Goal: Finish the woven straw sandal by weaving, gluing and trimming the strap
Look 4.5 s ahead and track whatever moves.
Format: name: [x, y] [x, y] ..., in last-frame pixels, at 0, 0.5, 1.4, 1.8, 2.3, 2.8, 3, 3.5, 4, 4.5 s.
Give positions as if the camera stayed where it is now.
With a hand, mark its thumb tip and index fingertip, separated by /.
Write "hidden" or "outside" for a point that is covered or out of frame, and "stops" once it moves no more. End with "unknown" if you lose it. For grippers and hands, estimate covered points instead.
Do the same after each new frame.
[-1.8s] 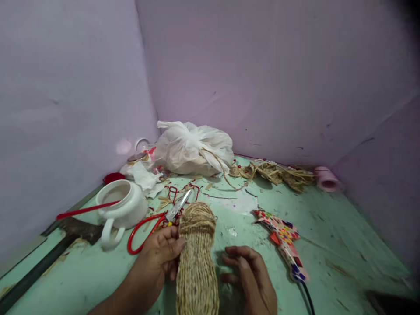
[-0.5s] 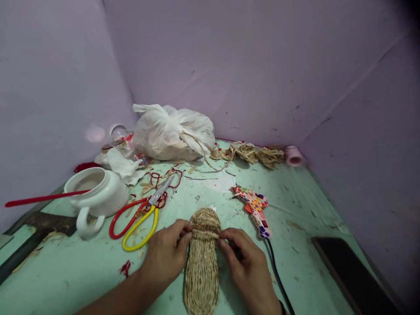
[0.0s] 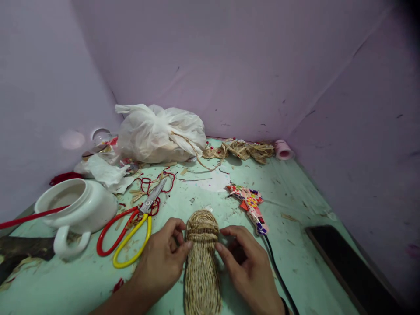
woven straw sandal: [202, 261] [203, 258] [205, 252] [206, 259] [204, 265] [203, 266] [203, 267] [212, 252] [209, 265] [209, 261]
left hand: [188, 241]/[186, 233] [191, 237]/[194, 236] [196, 236]/[190, 234] [191, 237]/[187, 224] [192, 241]/[190, 239] [191, 240]/[189, 240] [191, 241]/[188, 237] [187, 232]/[181, 224] [195, 267]/[192, 276] [195, 263]/[193, 272]
right hand: [221, 243]/[219, 235] [220, 243]/[214, 237] [222, 241]/[216, 228] [227, 239]/[218, 227] [223, 254]/[212, 257] [220, 257]/[211, 258] [217, 258]/[216, 268] [220, 253]/[222, 250] [228, 264]/[223, 264] [221, 260]/[219, 269]

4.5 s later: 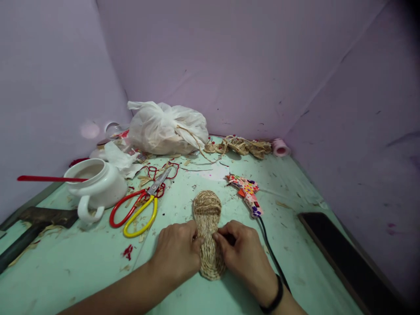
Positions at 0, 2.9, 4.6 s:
left hand: [195, 237]/[194, 244] [170, 213]/[173, 224] [187, 231]/[192, 228]
right hand: [219, 235]/[217, 242] outside outside

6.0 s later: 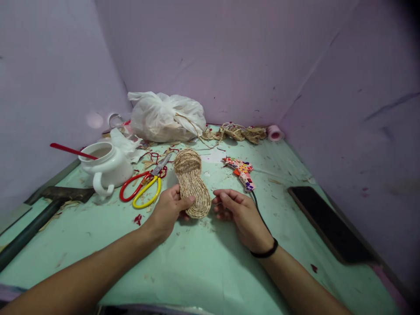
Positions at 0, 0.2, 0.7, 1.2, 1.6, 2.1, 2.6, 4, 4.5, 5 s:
woven straw sandal: [192, 184] [192, 184] [190, 184] [190, 177] [195, 179] [184, 178] [186, 179] [202, 194] [203, 197] [203, 198]
left hand: [199, 197]/[194, 191] [201, 199]/[196, 192] [200, 197]/[196, 194] [196, 200]/[193, 196] [201, 203]/[198, 197] [200, 195]/[194, 188] [201, 195]/[196, 187] [213, 211]/[211, 204] [207, 200]/[205, 194] [208, 200]/[206, 196]
right hand: [218, 193]/[215, 194] [206, 204]/[206, 210] [208, 203]/[209, 202] [207, 209]/[203, 209] [208, 207]/[210, 214] [230, 193]/[228, 202] [282, 174]/[277, 185] [213, 198]/[212, 200] [210, 204]/[207, 203] [207, 207]/[205, 205]

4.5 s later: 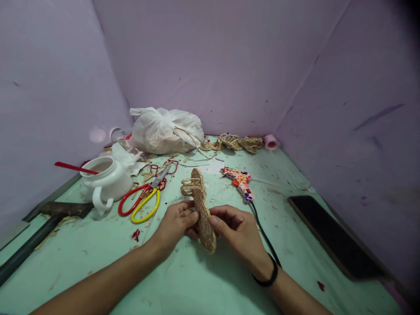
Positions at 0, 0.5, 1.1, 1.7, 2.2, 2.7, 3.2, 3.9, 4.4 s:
woven straw sandal: [201, 211] [202, 212] [201, 208] [202, 208] [201, 209] [203, 226] [201, 224] [199, 213] [201, 212]
left hand: [205, 214]/[204, 207] [206, 214]/[206, 209] [202, 211]/[193, 204] [202, 211]/[193, 205] [204, 213]/[195, 207] [199, 218]/[191, 231] [189, 193]/[191, 197] [191, 194]/[196, 193] [197, 195]/[197, 197]
right hand: [208, 218]/[206, 217] [206, 221]/[204, 219] [214, 220]/[210, 219] [215, 219]/[210, 219] [217, 219]/[211, 220] [219, 226]/[214, 232] [221, 198]/[219, 202] [206, 195]/[205, 194] [208, 194]/[207, 197]

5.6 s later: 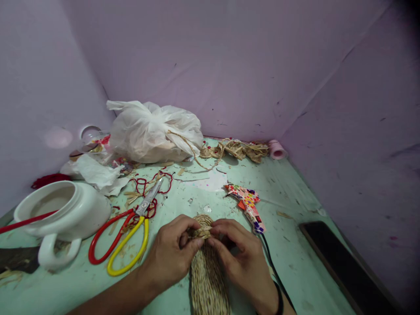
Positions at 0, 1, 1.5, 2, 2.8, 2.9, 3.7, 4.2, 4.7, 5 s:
woven straw sandal: [207, 264] [206, 262] [205, 260] [204, 256] [204, 256] [204, 255] [205, 254] [204, 253] [207, 264] [206, 264]
right hand: [215, 238]/[210, 236] [214, 240]/[209, 239] [215, 240]/[209, 239] [215, 241]/[208, 239] [214, 240]/[210, 240] [214, 241]/[209, 239] [214, 241]/[209, 239] [216, 241]/[207, 238] [220, 240]/[212, 239] [221, 239]/[216, 242]

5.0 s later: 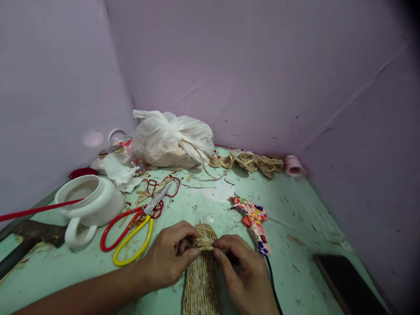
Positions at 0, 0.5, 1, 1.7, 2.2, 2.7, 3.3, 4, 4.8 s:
woven straw sandal: [201, 272] [201, 266] [202, 268] [200, 269] [198, 270] [201, 271] [201, 268] [204, 262] [202, 264]
left hand: [197, 249]/[199, 243] [196, 246]/[199, 238] [191, 251]/[196, 251] [193, 249]/[194, 257] [194, 248]/[194, 259] [193, 250]/[193, 258] [192, 245]/[191, 245] [197, 246]/[203, 240] [198, 247]/[202, 246]
right hand: [219, 250]/[214, 252] [218, 247]/[213, 252] [216, 249]/[210, 249] [213, 250]/[207, 249] [213, 258]/[205, 250] [218, 255]/[214, 253] [217, 251]/[213, 250] [219, 250]/[213, 247] [216, 248]/[211, 242]

